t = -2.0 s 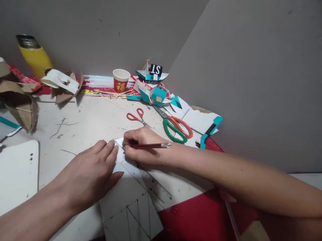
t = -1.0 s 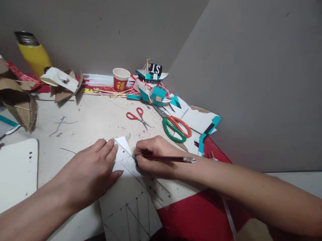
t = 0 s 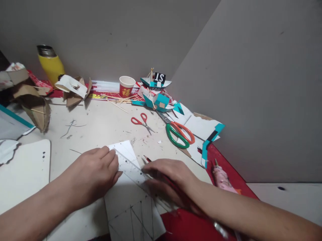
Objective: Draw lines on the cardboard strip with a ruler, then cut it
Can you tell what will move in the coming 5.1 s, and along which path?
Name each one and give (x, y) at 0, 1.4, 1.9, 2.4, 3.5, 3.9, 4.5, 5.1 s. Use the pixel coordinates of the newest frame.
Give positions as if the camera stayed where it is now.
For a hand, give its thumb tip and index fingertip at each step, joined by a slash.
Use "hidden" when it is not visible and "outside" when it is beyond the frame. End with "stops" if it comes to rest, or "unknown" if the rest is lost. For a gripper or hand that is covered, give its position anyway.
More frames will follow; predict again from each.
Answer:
red pencil: (182, 195) (217, 182) (173, 163) (176, 146) (151, 126) (150, 111) (153, 128) (162, 128)
clear plastic ruler: (140, 178) (159, 157) (126, 131) (83, 113) (114, 178) (133, 158) (116, 196) (106, 191)
left hand: (118, 168)/(113, 169) (101, 131)/(104, 131) (131, 153)/(119, 123) (90, 115)/(100, 132) (116, 157)/(113, 166) unknown
right hand: (147, 181)/(143, 175) (162, 160)/(162, 160) (128, 146)/(132, 141) (110, 113)/(127, 112) (113, 129)/(125, 124) (127, 112)/(138, 112) (110, 131)/(125, 126) (142, 123)/(143, 127)

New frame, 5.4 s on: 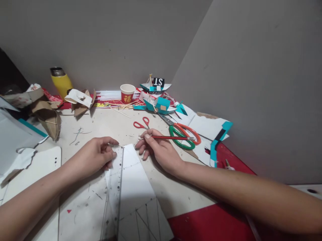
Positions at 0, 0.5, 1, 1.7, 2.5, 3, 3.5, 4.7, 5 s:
red pencil: (167, 137) (167, 141) (168, 128) (156, 139) (157, 142) (152, 144) (154, 143) (151, 144) (151, 145)
left hand: (120, 154)/(121, 149) (119, 154)/(121, 144) (121, 167)/(123, 151) (124, 168)/(124, 155) (122, 167)/(126, 156) (122, 167)/(124, 157) (122, 167)/(124, 155) stops
right hand: (143, 133)/(143, 138) (144, 134)/(144, 141) (140, 125)/(132, 130) (133, 142)/(137, 145) (135, 143)/(138, 146) (132, 147)/(132, 151) (133, 143)/(134, 146) (132, 147)/(132, 150) (131, 147)/(131, 150)

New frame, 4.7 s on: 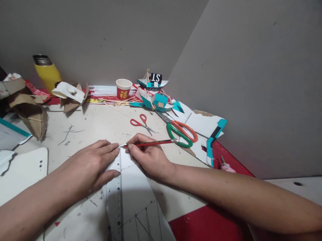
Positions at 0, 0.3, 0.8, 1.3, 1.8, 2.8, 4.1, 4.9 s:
red pencil: (150, 143) (149, 143) (150, 143) (150, 144) (149, 147) (150, 152) (151, 145) (152, 146)
left hand: (119, 170)/(120, 154) (118, 170)/(121, 153) (119, 170)/(120, 155) (119, 170)/(123, 154) (119, 170)/(123, 154) (120, 170)/(127, 159) (120, 170)/(120, 157) (120, 170)/(124, 156)
right hand: (130, 146)/(129, 150) (128, 146)/(128, 150) (130, 148)/(129, 152) (131, 154)/(130, 156) (131, 158)/(129, 160) (133, 167)/(132, 170) (128, 147)/(128, 151) (130, 154)/(129, 156)

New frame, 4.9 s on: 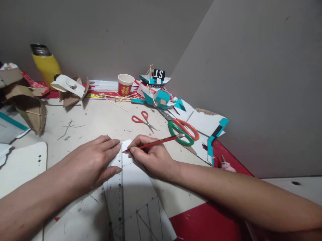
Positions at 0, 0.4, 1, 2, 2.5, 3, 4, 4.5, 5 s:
red pencil: (154, 143) (153, 145) (152, 149) (158, 136) (157, 143) (157, 144) (134, 178) (166, 210) (176, 210)
clear plastic ruler: (115, 187) (115, 188) (115, 188) (116, 193) (119, 195) (121, 202) (121, 193) (129, 196) (141, 186)
left hand: (121, 166)/(125, 152) (121, 167)/(126, 154) (121, 166)/(126, 158) (114, 164)/(117, 149) (105, 166)/(109, 151) (103, 170)/(106, 157) (94, 160)/(97, 157) (93, 160)/(96, 159) (94, 156)/(94, 161)
right hand: (132, 150)/(131, 153) (132, 155)/(130, 157) (134, 163)/(132, 164) (135, 141)/(136, 144) (131, 145)/(127, 145) (132, 149)/(129, 150) (140, 227)/(128, 205) (164, 196)/(138, 187) (171, 187)/(152, 187)

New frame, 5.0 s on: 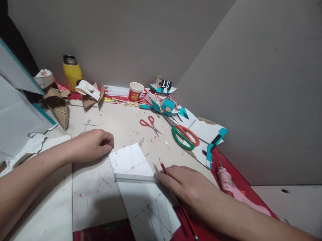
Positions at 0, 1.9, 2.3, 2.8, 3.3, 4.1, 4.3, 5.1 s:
red pencil: (178, 199) (171, 196) (168, 194) (170, 195) (176, 184) (164, 148) (165, 159) (156, 204)
clear plastic ruler: (148, 179) (140, 174) (138, 174) (137, 174) (138, 170) (114, 107) (115, 129) (114, 162)
left hand: (111, 149)/(110, 153) (128, 191)/(129, 172) (122, 195)/(127, 171) (126, 194)/(127, 172) (109, 177)/(115, 179) (130, 131)/(125, 133) (126, 138)/(126, 142) (97, 132)/(92, 131)
right hand: (174, 181)/(158, 180) (161, 188)/(149, 177) (160, 186)/(148, 181) (161, 187)/(150, 181) (169, 167)/(154, 165) (137, 135)/(133, 134) (139, 145)/(136, 139) (140, 190)/(134, 168)

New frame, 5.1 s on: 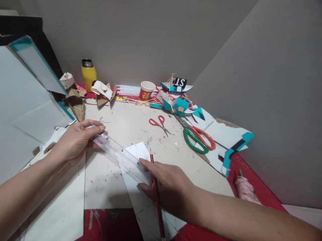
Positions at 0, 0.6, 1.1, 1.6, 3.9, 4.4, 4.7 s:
red pencil: (157, 197) (151, 196) (161, 194) (164, 192) hidden hidden hidden
left hand: (107, 128)/(103, 126) (116, 140)/(117, 141) (119, 157)/(122, 157) (120, 158)/(123, 156) unknown
right hand: (143, 183)/(138, 163) (138, 183)/(137, 166) (145, 186)/(145, 174) (149, 185)/(145, 174) unknown

